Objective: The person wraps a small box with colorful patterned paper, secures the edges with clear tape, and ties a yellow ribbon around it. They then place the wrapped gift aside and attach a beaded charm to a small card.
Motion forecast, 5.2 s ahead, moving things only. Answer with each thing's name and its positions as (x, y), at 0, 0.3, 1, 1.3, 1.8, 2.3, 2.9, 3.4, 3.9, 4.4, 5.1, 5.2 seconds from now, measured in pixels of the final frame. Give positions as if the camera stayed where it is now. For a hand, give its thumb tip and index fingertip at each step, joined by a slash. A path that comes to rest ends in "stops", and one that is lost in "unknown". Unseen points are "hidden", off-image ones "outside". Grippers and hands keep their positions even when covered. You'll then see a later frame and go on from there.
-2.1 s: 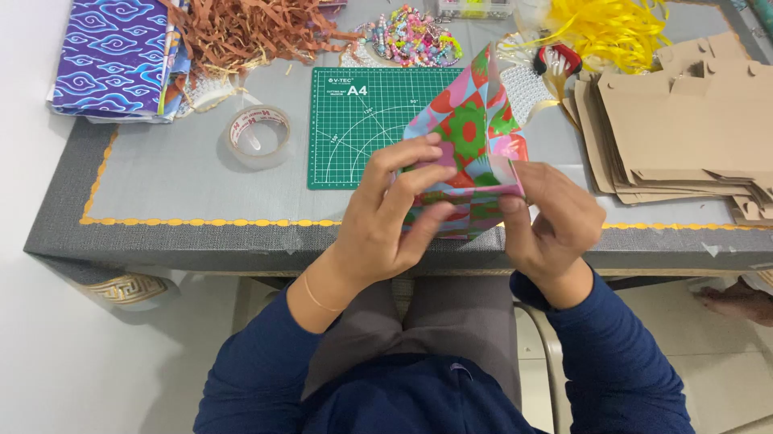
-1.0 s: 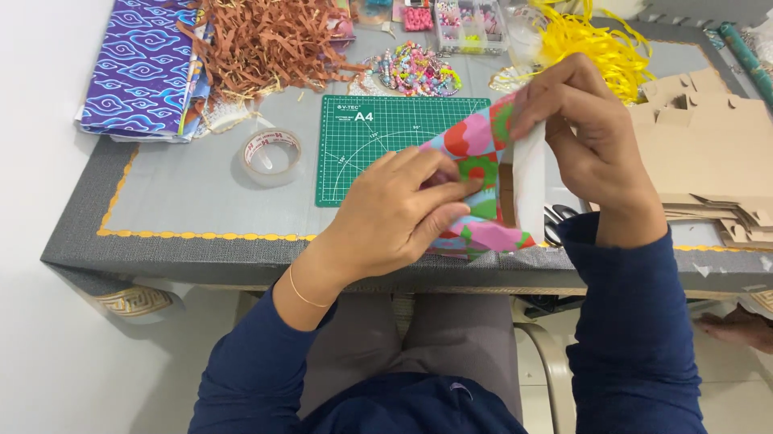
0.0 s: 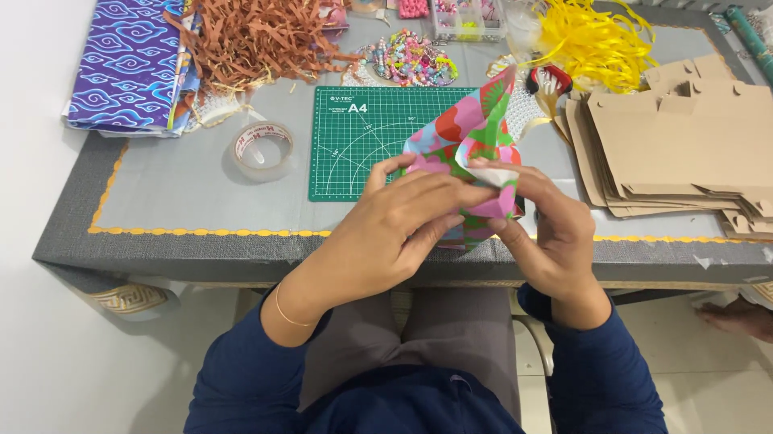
box wrapped in colorful floral paper: (465, 178) (458, 175) (455, 180) (459, 177) (451, 176) (438, 172) (441, 171) (444, 173) (449, 170) (458, 179) (459, 180) (452, 182)
left hand: (456, 215)/(491, 201) (480, 231)/(484, 229) (493, 121)/(445, 134) (500, 97)/(488, 103) (447, 120)/(478, 88) (467, 84)/(488, 87) (435, 67)/(466, 48) (472, 105)/(442, 140) (474, 149)/(444, 81) (466, 204)/(466, 174) (460, 206)/(462, 176) (457, 204)/(455, 177)
right hand: (490, 218)/(487, 178) (481, 224)/(491, 168) (485, 218)/(446, 199) (485, 218)/(443, 207) (499, 208)/(449, 203) (474, 224)/(434, 220) (487, 208)/(436, 213) (465, 182)/(466, 176) (475, 160)/(481, 91) (460, 146)/(447, 138) (459, 129)/(438, 127) (464, 150)/(444, 142)

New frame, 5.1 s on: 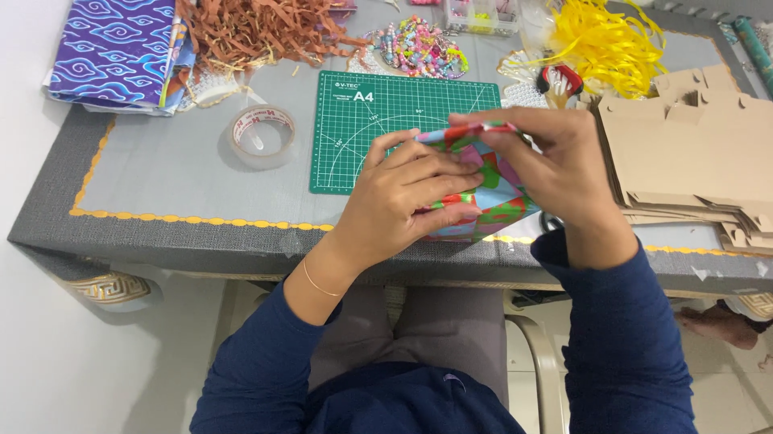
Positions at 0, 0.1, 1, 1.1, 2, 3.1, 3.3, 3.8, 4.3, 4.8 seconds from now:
box wrapped in colorful floral paper: (477, 183) (472, 186) (471, 147) (451, 143) (419, 173) (418, 178) (419, 178) (421, 172) (439, 134) (440, 137)
roll of clear tape: (262, 135) (262, 135) (262, 135) (262, 135) (262, 135) (262, 135) (262, 135) (262, 135) (264, 134) (346, 195)
left hand: (477, 212)/(481, 180) (474, 209)/(473, 180) (416, 138)/(376, 63) (419, 92)/(390, 43) (423, 235)/(429, 227) (430, 220)/(421, 222) (432, 218)/(421, 211) (419, 232)/(422, 216) (281, 167)/(278, 154) (368, 231)/(360, 228)
right hand: (481, 130)/(459, 126) (486, 153)/(465, 143) (531, 180)/(551, 138) (493, 218)/(509, 170) (430, 236)/(430, 243) (436, 215)/(438, 217) (434, 214)/(435, 219) (441, 206)/(432, 218) (445, 167)/(442, 164) (442, 226)/(444, 201)

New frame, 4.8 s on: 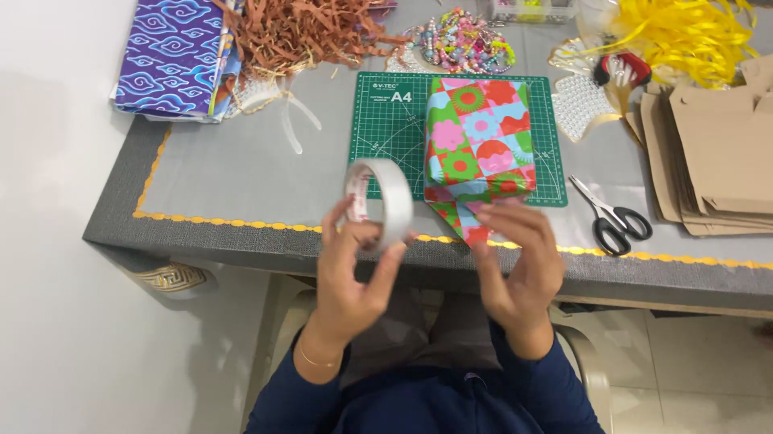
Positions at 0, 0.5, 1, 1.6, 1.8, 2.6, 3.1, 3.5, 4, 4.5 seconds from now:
roll of clear tape: (378, 206) (438, 256) (457, 269) (453, 265) (450, 264) (449, 264) (446, 256) (454, 273) (456, 284) (394, 253)
left hand: (399, 247)/(391, 243) (457, 308)/(447, 304) (466, 319)/(472, 310) (462, 304)/(473, 302) (458, 299)/(473, 299) (462, 297)/(475, 296) (460, 288)/(468, 287) (478, 305)/(450, 258) (466, 305)/(480, 276) (408, 254)/(405, 217)
right hand: (478, 243)/(480, 216) (467, 305)/(481, 280) (502, 303)/(510, 296) (501, 294)/(508, 297) (496, 294)/(506, 284) (515, 275)/(511, 277) (503, 270)/(501, 270) (513, 285)/(512, 297) (507, 268)/(520, 256) (611, 241)/(621, 231)

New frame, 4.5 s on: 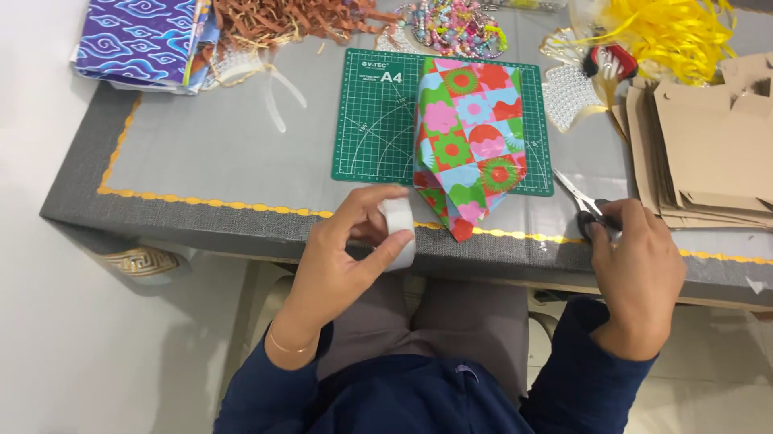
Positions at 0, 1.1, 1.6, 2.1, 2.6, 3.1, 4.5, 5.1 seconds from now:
roll of clear tape: (394, 233) (414, 230) (379, 219) (265, 134) (271, 141) stops
black-handled scissors: (587, 209) (486, 235) (527, 209) (589, 206) stops
piece of clear tape: hidden hidden hidden hidden (486, 239) (545, 273) (486, 179) (482, 179)
left hand: (407, 235)/(404, 197) (422, 261)/(433, 221) (390, 246)/(378, 175) (304, 156)/(309, 102) (453, 289)/(474, 243) (436, 216)/(417, 154) (472, 176)/(466, 163) (469, 177)/(468, 157)
right hand: (599, 230)/(609, 220) (504, 264)/(486, 220) (531, 229)/(535, 180) (589, 222)/(596, 209) (506, 261)/(497, 225) (548, 263)/(560, 281) (486, 178)/(508, 170) (483, 179)/(489, 182)

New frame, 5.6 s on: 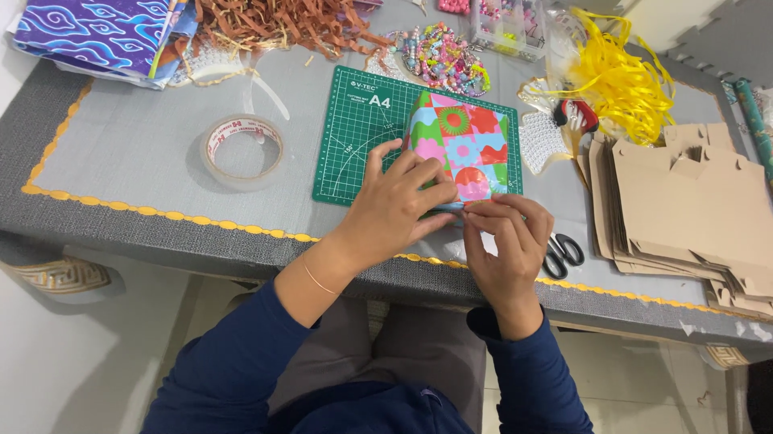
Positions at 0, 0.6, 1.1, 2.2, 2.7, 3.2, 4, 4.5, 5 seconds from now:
box wrapped in colorful floral paper: (458, 153) (458, 154) (461, 160) (464, 145) (478, 146) (449, 181) (453, 144) stops
left hand: (452, 214)/(455, 195) (451, 208)/(453, 196) (454, 212)/(447, 205) (450, 210)/(456, 185) (470, 252)/(443, 141) (422, 186)/(389, 123) (425, 180)/(432, 136) (437, 172)/(481, 146) (557, 104)/(586, 41)
right hand: (465, 209)/(470, 222) (469, 200)/(472, 204) (486, 196)/(493, 186) (478, 195)/(477, 194) (468, 231)/(526, 179) (500, 227)/(484, 203) (532, 197)/(546, 147) (650, 99)/(643, 87) (662, 69)/(660, 72)

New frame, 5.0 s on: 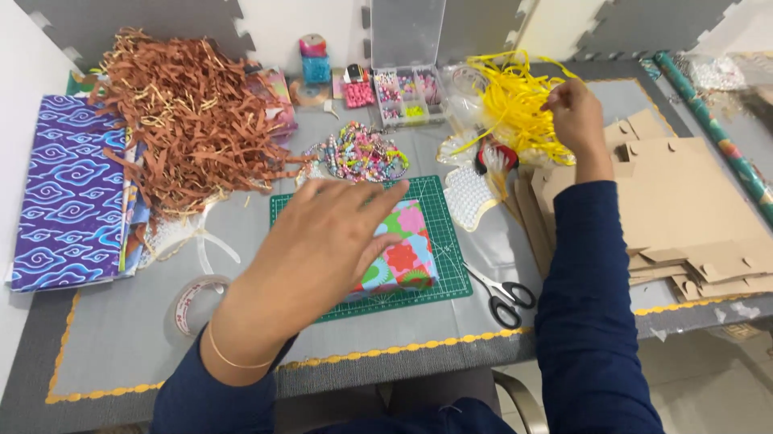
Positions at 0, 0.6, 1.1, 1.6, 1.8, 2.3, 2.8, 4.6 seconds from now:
box wrapped in colorful floral paper: (389, 250) (389, 250) (389, 250) (389, 250) (389, 250) (389, 250) (389, 250) (405, 194)
strand of yellow ribbon: (550, 104) (461, 145) (427, 77) (353, 202) (369, 193) (370, 223) (374, 239) (438, 258)
left hand: (401, 240)/(406, 187) (429, 175)/(432, 183) (194, 112)/(205, 139) (314, 178)/(311, 188) (357, 194)/(344, 196) (301, 228)/(286, 251) (306, 246)/(308, 255) (253, 209)/(296, 171)
right hand: (553, 97)/(553, 99) (503, 129)/(492, 126) unknown

